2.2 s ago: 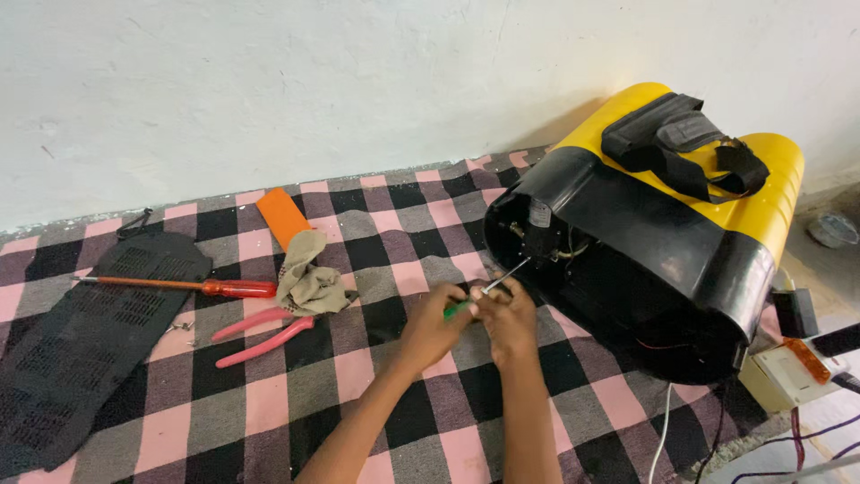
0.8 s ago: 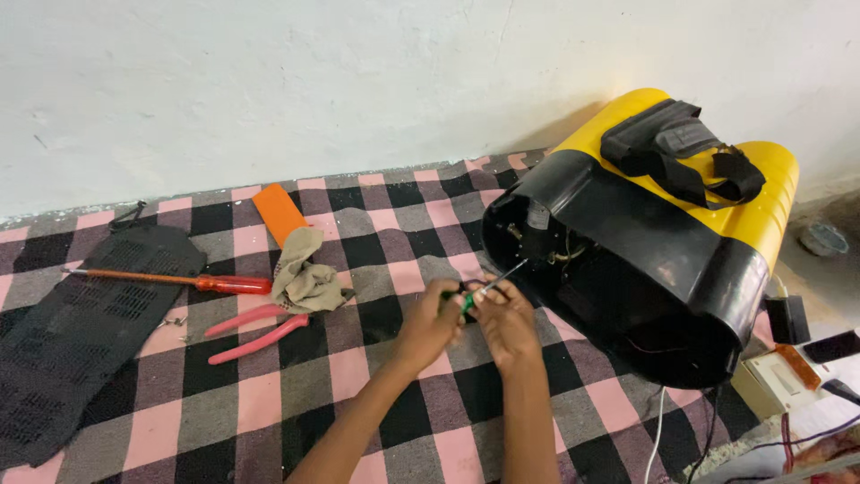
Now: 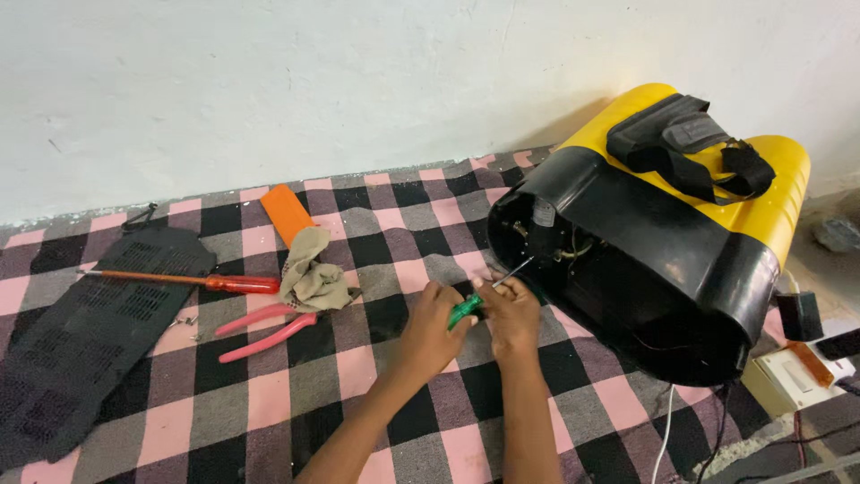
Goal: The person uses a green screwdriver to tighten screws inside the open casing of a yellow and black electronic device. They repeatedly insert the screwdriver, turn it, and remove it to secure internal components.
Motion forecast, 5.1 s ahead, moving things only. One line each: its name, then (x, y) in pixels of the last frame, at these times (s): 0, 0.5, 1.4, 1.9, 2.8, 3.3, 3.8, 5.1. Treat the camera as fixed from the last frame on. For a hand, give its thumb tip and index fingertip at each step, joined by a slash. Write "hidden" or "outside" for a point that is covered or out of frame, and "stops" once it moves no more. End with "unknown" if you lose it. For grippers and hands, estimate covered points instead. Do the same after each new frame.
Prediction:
left hand: (473, 311)/(460, 304) (466, 301)/(457, 297) (460, 302)/(460, 293) (470, 315)/(466, 300) (463, 317)/(461, 308) (470, 332)/(466, 301) (443, 290)/(453, 290) (454, 296)/(452, 290)
right hand: (477, 281)/(485, 272) (472, 290)/(484, 272) (470, 285)/(482, 272) (475, 287)/(479, 274) (500, 278)/(509, 264) (501, 272)/(513, 260) (480, 283)/(493, 261) (472, 289)/(480, 269)

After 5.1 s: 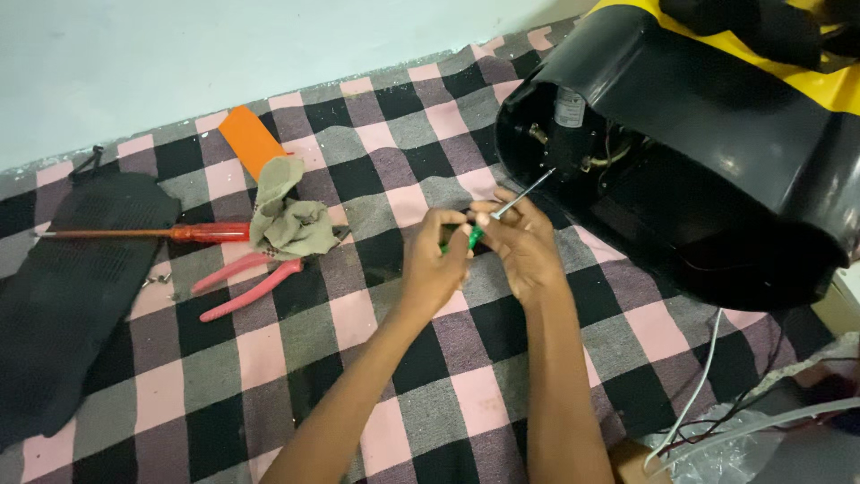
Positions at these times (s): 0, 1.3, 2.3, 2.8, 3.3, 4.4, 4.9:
green-handled screwdriver: (486, 223) (498, 231) (431, 195) (425, 194) (396, 207) (389, 200) (390, 198)
left hand: (463, 229)/(460, 222) (491, 251)/(480, 239) (422, 214)/(436, 220) (418, 213)/(434, 219) (389, 231)/(405, 228) (384, 226)/(403, 225) (383, 225)/(402, 223)
right hand: (483, 219)/(493, 192) (523, 203)/(525, 192) (558, 177)/(549, 171) (552, 166)/(547, 168) (556, 162)/(557, 167) stops

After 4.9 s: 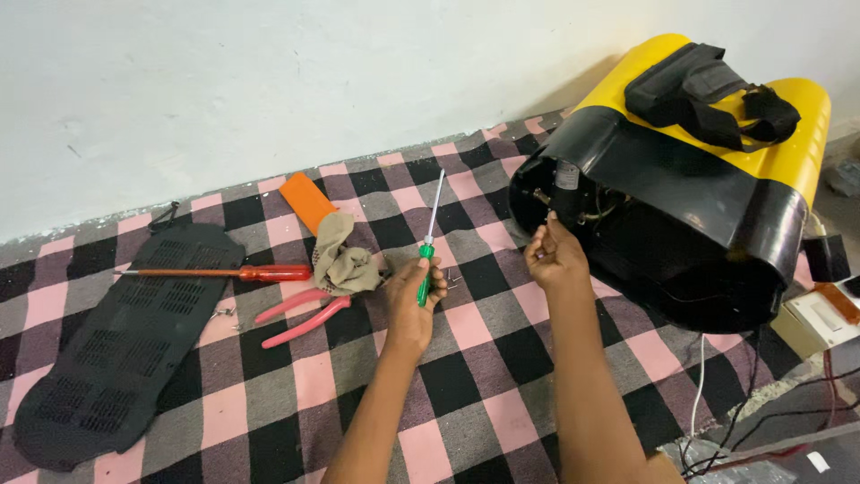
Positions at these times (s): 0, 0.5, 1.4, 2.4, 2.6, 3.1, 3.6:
green-handled screwdriver: (427, 243) (426, 244) (495, 258) (500, 244) (498, 243) (499, 241) (499, 235)
left hand: (422, 265)/(436, 264) (420, 264)/(435, 263) (481, 291)/(472, 275) (476, 287)/(466, 266) (469, 278)/(466, 262) (447, 258)/(463, 264) (471, 266)/(455, 260)
right hand: (554, 216)/(548, 221) (549, 212)/(549, 222) (506, 237)/(499, 236) (513, 226)/(510, 224) (519, 221)/(516, 221) (482, 253)/(481, 231) (485, 249)/(489, 237)

